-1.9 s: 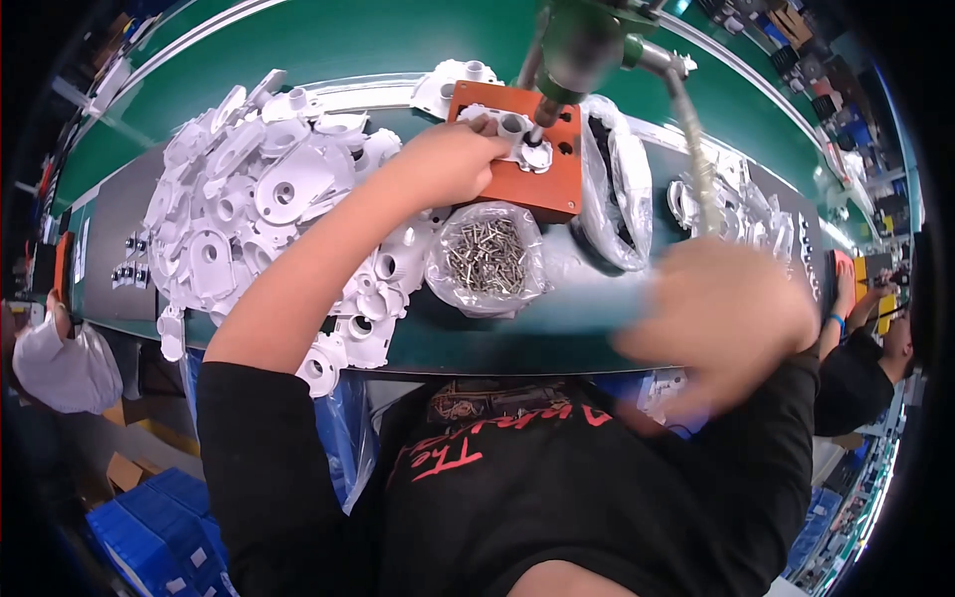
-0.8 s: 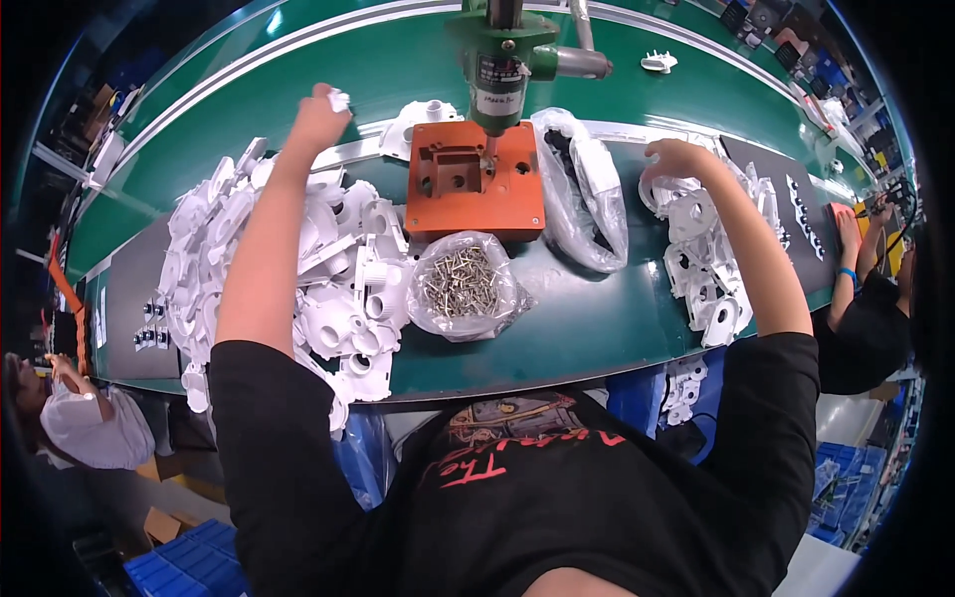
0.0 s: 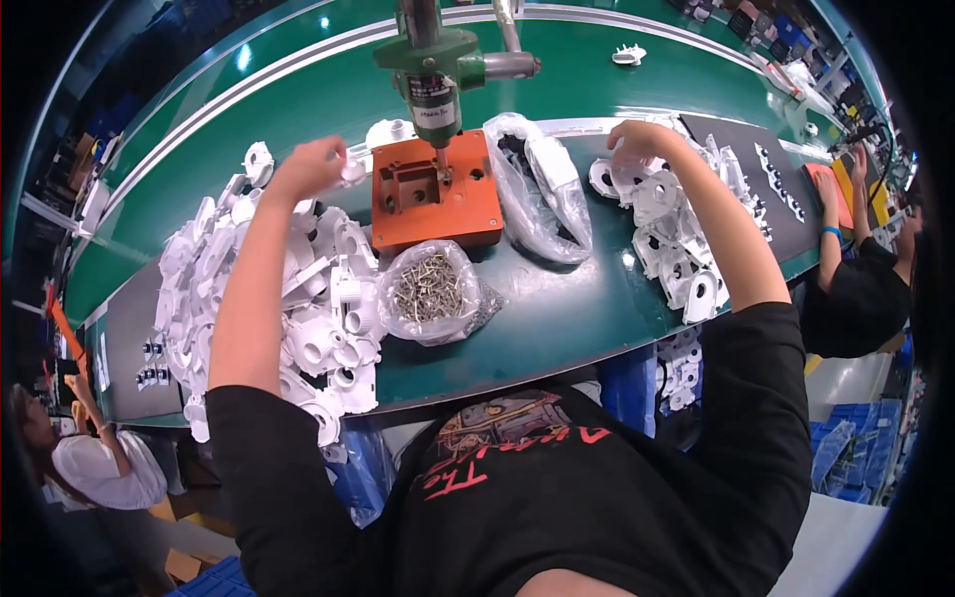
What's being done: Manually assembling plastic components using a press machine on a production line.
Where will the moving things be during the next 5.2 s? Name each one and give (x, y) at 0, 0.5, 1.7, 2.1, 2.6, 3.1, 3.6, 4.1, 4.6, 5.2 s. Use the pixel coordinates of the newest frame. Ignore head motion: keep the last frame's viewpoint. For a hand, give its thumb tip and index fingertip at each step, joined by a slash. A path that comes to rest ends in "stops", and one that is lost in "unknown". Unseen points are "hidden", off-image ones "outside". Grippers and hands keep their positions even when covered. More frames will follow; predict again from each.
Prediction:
white oval plastic cover with tube: (349, 167) (433, 188) (473, 261) (471, 258) (480, 262) (453, 196) (428, 181) stops
white plastic bracket plate: (627, 152) (542, 126) (488, 239) (486, 240) (488, 255) (458, 193) (434, 180) stops
left hand: (342, 163)/(340, 156) (411, 199)/(403, 169) (489, 310)/(503, 286) (485, 302)/(499, 275) (472, 300)/(479, 256) (429, 219)/(430, 210) (418, 203)/(419, 194) stops
right hand: (615, 163)/(614, 149) (568, 100)/(557, 76) (508, 230)/(475, 215) (518, 234)/(482, 222) (506, 224)/(478, 224) (519, 151)/(512, 142) (513, 158)/(509, 153) (520, 137)/(512, 131) (448, 161)/(447, 147) (429, 293)/(423, 275)

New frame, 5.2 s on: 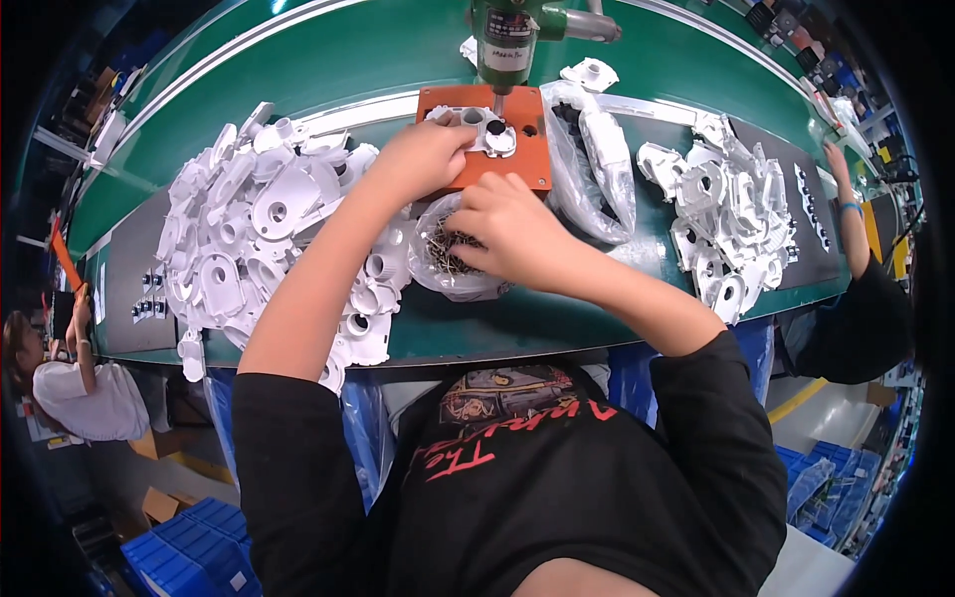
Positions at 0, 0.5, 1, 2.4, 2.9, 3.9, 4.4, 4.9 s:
metal press lever: (595, 7) (595, 7) (595, 7) (595, 7) (595, 7) (595, 7) (595, 7) (656, 40)
white oval plastic cover with tube: (476, 130) (475, 128) (471, 125) (470, 125) (476, 124) (486, 102) (468, 113) (456, 118)
white plastic bracket plate: (480, 130) (480, 128) (476, 123) (475, 123) (481, 123) (490, 102) (473, 113) (461, 116)
small metal pin: hidden hidden (477, 173) (499, 117) hidden hidden hidden hidden
right hand: (463, 245)/(460, 225) (462, 232)/(458, 223) (488, 182)/(480, 169) (502, 116)/(508, 111) (516, 144)/(502, 125) (692, 101)/(692, 78) outside (798, 216)/(793, 125)

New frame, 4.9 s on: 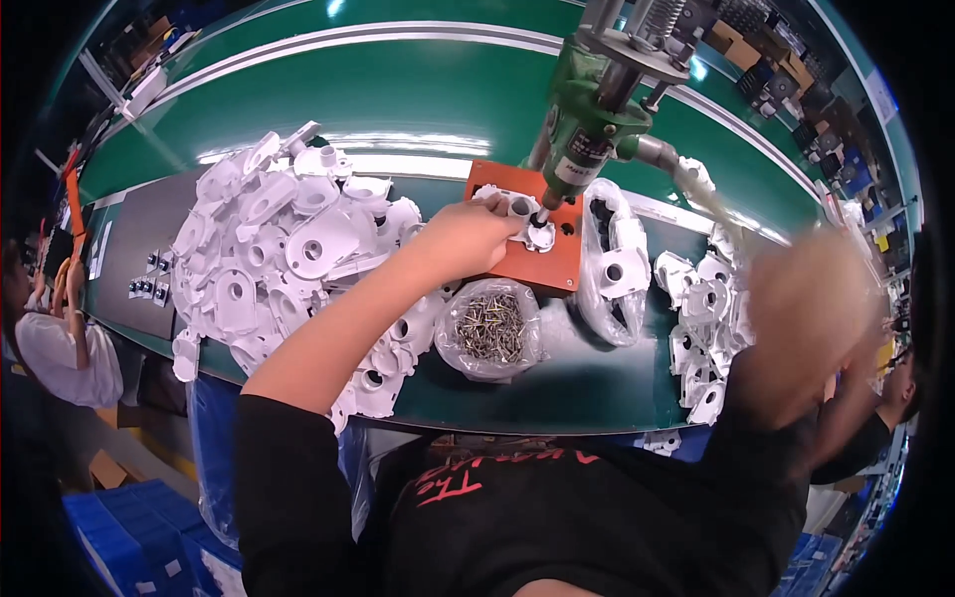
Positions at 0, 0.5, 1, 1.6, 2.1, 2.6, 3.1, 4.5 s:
metal press lever: (719, 212) (671, 101) (662, 109) stops
white oval plastic cover with tube: (518, 215) (530, 220) (470, 116) (541, 143) stops
white plastic bracket plate: (522, 215) (535, 224) (471, 113) (541, 143) stops
white oval plastic cover with tube: (619, 273) (619, 273) (619, 273) (635, 259) (667, 274) (589, 341) (572, 341) (527, 210)
white plastic bracket plate: hidden hidden hidden (693, 292) (719, 290) (610, 331) (598, 344) (535, 211)
left hand: (497, 237)/(510, 228) (526, 222)/(526, 186) (459, 125)/(449, 106) (616, 285)/(626, 268) (652, 295)/(653, 264) (575, 372)/(580, 338) (566, 383)/(577, 356) (509, 220)/(516, 213)
right hand: (784, 375)/(803, 306) (762, 26)/(711, 12) (678, 254)/(683, 220) (697, 312)/(689, 278) (718, 311)/(726, 263) (621, 366)/(616, 293) (616, 343)/(570, 313) (519, 322)/(519, 303)

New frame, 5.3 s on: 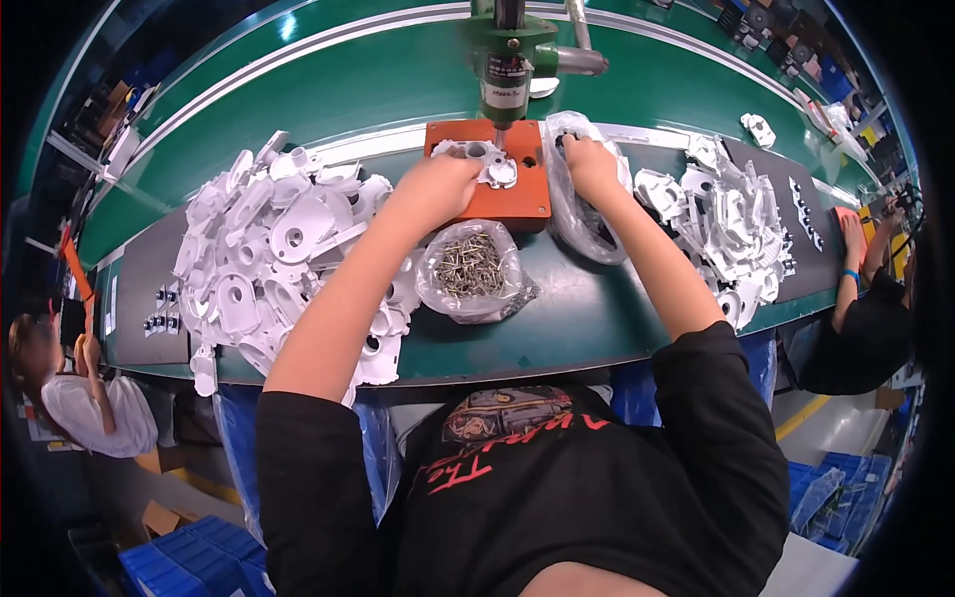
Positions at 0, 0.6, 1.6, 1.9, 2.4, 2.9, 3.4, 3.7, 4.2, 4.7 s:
small black cap: hidden (538, 120) (497, 158) stops
right hand: (574, 154)/(574, 146) (547, 122)/(541, 116) (509, 173)/(505, 160) (474, 257)/(466, 245) (463, 266)/(461, 256) (473, 247)/(488, 238) (475, 251)/(463, 235) (476, 249)/(470, 237) (466, 241)/(466, 236) (470, 220)/(470, 215)

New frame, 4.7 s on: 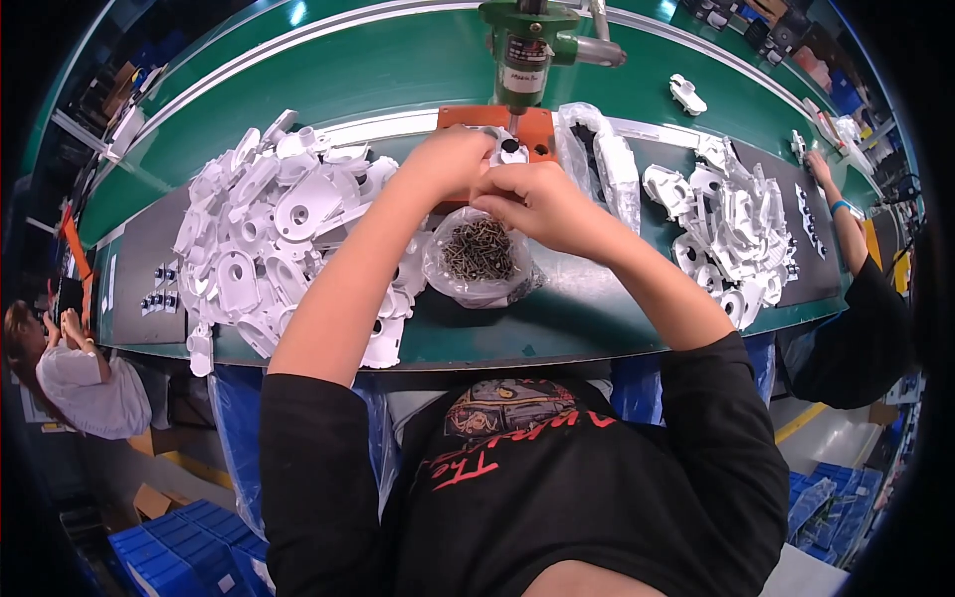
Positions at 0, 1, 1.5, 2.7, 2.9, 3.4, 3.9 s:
metal press lever: (600, 19) (600, 19) (600, 19) (600, 19) (600, 19) outside (631, 97)
small metal pin: (473, 199) (602, 131) (515, 136) hidden hidden hidden hidden
right hand: (483, 203)/(483, 198) (605, 126)/(606, 123) (519, 136)/(521, 130) (527, 177)/(519, 154) (603, 110)/(593, 96) outside (700, 267)/(713, 238)

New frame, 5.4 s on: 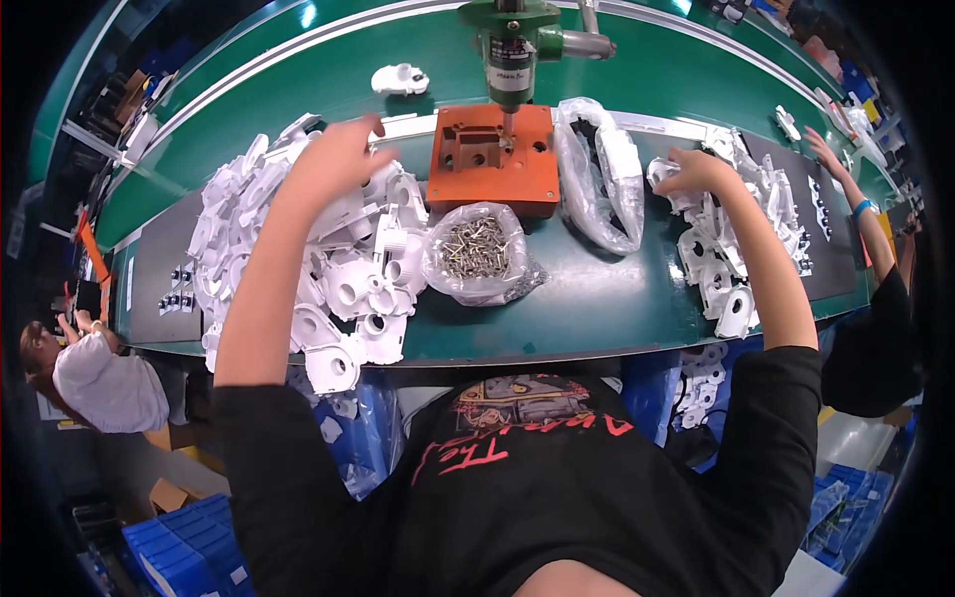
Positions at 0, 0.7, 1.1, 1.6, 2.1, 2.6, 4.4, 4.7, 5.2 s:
white oval plastic cover with tube: hidden (349, 255) (450, 271) (464, 297) (502, 282) (491, 147) stops
white plastic bracket plate: (666, 176) (688, 120) (477, 292) (483, 301) (509, 285) (499, 147) stops
left hand: (396, 156)/(376, 136) (337, 266)/(336, 240) (440, 269)/(473, 237) (451, 279)/(480, 254) (471, 272)/(474, 267) (478, 163)/(479, 156) (474, 168)/(485, 157) stops
right hand: (665, 193)/(673, 159) (665, 135)/(684, 84) (486, 365)/(456, 292) (482, 365)/(475, 272) (509, 326)/(505, 247) (600, 167)/(595, 151) (521, 148)/(519, 139) (519, 162)/(515, 148) (488, 242)/(486, 228)

